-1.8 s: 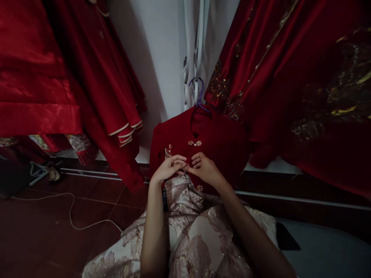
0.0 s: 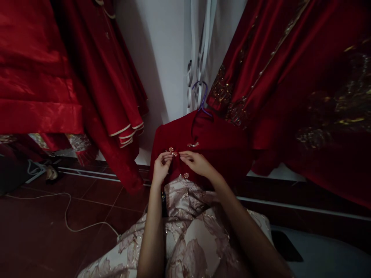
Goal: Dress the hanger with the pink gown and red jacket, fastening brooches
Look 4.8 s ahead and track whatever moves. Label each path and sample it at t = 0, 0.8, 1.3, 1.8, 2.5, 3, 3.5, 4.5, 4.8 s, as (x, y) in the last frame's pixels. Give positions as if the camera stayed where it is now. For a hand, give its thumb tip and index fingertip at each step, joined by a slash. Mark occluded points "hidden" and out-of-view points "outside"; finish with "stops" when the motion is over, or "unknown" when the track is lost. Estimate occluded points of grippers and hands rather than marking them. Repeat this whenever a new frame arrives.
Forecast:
left hand: (171, 159)/(171, 155) (174, 174)/(173, 170) (168, 172)/(170, 168) (172, 174)/(171, 170) (182, 172)/(180, 171) (180, 168)/(178, 167) (181, 173)/(179, 170) (179, 174)/(177, 172) (177, 179)/(174, 174)
right hand: (182, 160)/(178, 156) (186, 183)/(187, 179) (187, 181)/(189, 175) (187, 176)/(192, 174) (182, 167)/(186, 168) (183, 166)/(186, 166) (181, 168)/(183, 167) (184, 172)/(184, 166) (192, 188)/(191, 180)

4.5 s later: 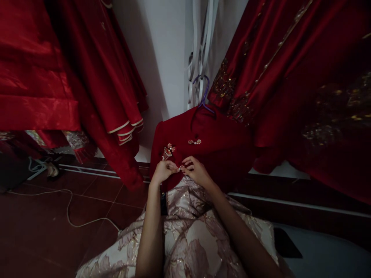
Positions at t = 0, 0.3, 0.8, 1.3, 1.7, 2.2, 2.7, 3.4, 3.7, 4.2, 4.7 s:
left hand: (179, 172)/(177, 169) (177, 177)/(174, 172) (177, 176)/(177, 173) (178, 174)/(177, 173) (177, 175)/(176, 173) (181, 176)/(177, 174) (183, 175)/(179, 173) (184, 178)/(182, 176) (176, 154)/(180, 158) (174, 153)/(178, 152) (175, 156)/(177, 153)
right hand: (184, 170)/(184, 164) (192, 186)/(191, 178) (184, 178)/(185, 169) (183, 173)/(183, 168) (181, 174)/(183, 168) (186, 179)/(186, 173) (184, 176)/(185, 170) (186, 180)/(186, 172) (199, 177)/(196, 172) (195, 181)/(191, 176) (193, 182)/(188, 176)

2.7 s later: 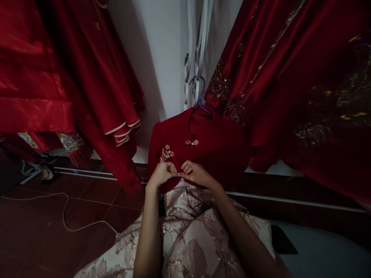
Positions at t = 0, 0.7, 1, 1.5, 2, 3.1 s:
left hand: (181, 175)/(176, 174) (182, 178)/(180, 176) (174, 154)/(178, 158) (171, 154)/(176, 152) (173, 156)/(174, 153) (195, 146)/(194, 143)
right hand: (182, 176)/(182, 171) (184, 180)/(184, 172) (197, 177)/(193, 172) (193, 181)/(189, 176) (191, 183)/(186, 177) (205, 188)/(200, 184)

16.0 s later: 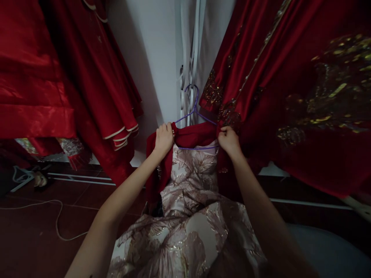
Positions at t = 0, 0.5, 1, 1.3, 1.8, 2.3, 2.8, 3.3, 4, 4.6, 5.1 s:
red jacket with brooches: (196, 137) (197, 132) (194, 137) (194, 140) (194, 140) (193, 140) (192, 140) (192, 141) (193, 153) stops
left hand: (171, 132)/(170, 126) (166, 132)/(163, 126) (185, 150)/(185, 144) (187, 154)/(182, 146) (187, 155)/(185, 153) (188, 155)/(190, 152) (190, 153)/(191, 151) (192, 158)/(193, 150) (169, 170)/(170, 161) (185, 183)/(182, 167) (192, 177)/(190, 161)
right hand: (221, 134)/(218, 131) (198, 144)/(198, 137) (195, 151)/(196, 147) (192, 155)/(192, 148) (191, 153)/(190, 148) (193, 153)/(191, 147) (192, 152)/(192, 143) (195, 157)/(198, 145) (189, 166)/(188, 166) (191, 162)/(190, 161) (194, 164)/(191, 164)

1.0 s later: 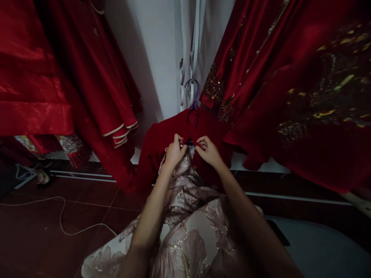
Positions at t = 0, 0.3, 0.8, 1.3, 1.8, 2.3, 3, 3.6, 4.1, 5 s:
red jacket with brooches: (194, 134) (193, 137) (193, 137) (192, 137) (192, 136) (192, 138) (193, 150) stops
left hand: (185, 147)/(185, 141) (186, 151)/(182, 143) (186, 152)/(185, 150) (188, 152)/(189, 149) (189, 150)/(191, 148) (191, 155)/(193, 147) (169, 167)/(169, 158) (185, 179)/(182, 164) (191, 174)/(189, 158) (172, 164)/(174, 163)
right hand: (195, 147)/(196, 144) (192, 152)/(192, 145) (190, 149)/(190, 145) (192, 150)/(190, 144) (192, 149)/(191, 140) (195, 153)/(198, 142) (189, 163)/(188, 163) (191, 159)/(189, 158) (194, 161)/(191, 161) (174, 165)/(179, 162)

